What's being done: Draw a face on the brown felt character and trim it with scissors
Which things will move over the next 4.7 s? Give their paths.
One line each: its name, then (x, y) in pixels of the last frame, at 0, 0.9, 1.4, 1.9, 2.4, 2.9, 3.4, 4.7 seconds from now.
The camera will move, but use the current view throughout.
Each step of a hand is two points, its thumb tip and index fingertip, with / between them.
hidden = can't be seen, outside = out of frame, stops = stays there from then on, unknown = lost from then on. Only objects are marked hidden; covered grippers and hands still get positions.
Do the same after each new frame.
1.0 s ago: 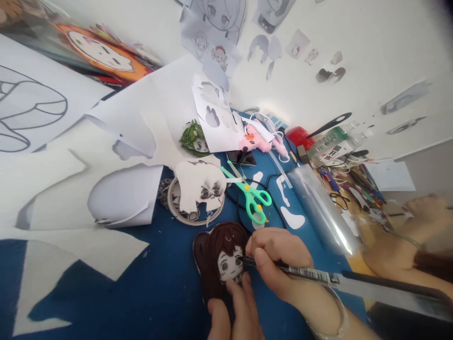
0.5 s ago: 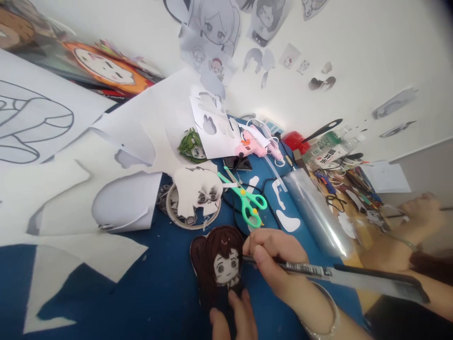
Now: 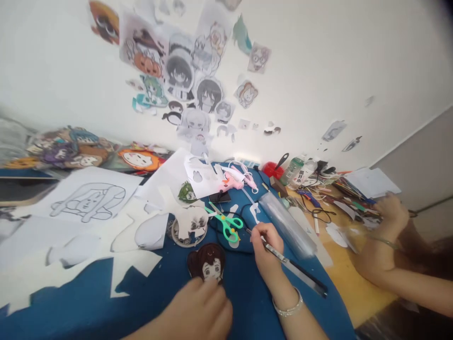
brown felt character: (207, 264) (203, 258) (183, 229) (180, 233) (183, 334) (189, 302) (193, 293) (195, 290)
black gel pen: (290, 265) (245, 262) (229, 243) (226, 258) (254, 243) (254, 251) (236, 257) (234, 266)
left hand: (219, 317)/(220, 323) (190, 268)/(192, 232) (169, 222)/(174, 209) (180, 248)/(181, 220) outside outside/(197, 278) outside/(193, 258) (180, 315)/(195, 262)
right hand: (254, 229)/(255, 239) (220, 230)/(214, 229) (209, 219)/(207, 213) (200, 230)/(202, 218) (225, 220)/(209, 224) (219, 246)/(224, 248) (208, 265)/(212, 261) (208, 266)/(213, 281)

